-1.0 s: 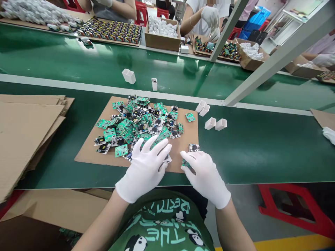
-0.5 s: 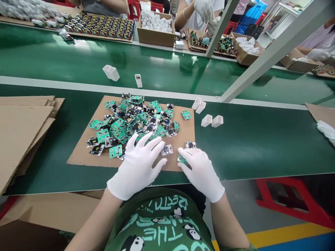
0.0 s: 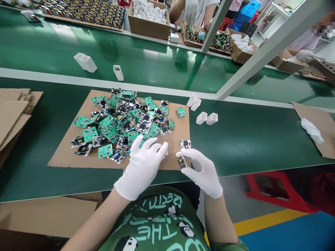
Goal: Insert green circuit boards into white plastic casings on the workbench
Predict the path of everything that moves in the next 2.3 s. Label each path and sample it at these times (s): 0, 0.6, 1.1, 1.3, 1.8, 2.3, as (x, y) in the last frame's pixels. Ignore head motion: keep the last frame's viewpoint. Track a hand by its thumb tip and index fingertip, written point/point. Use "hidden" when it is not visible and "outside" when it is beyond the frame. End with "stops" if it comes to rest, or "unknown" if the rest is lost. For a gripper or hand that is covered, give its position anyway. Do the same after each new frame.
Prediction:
small green circuit board: (182, 161) (188, 160) (191, 158) (190, 158) (201, 154) (181, 157)
left hand: (156, 152)/(165, 145) (158, 156)/(166, 151) (147, 137)/(148, 128) (153, 128)/(157, 122) (166, 154)/(168, 147) (154, 152)/(160, 147)
right hand: (182, 168)/(181, 153) (189, 164)/(188, 151) (192, 162)/(189, 151) (192, 162)/(189, 150) (203, 158)/(203, 146) (181, 160)/(177, 150)

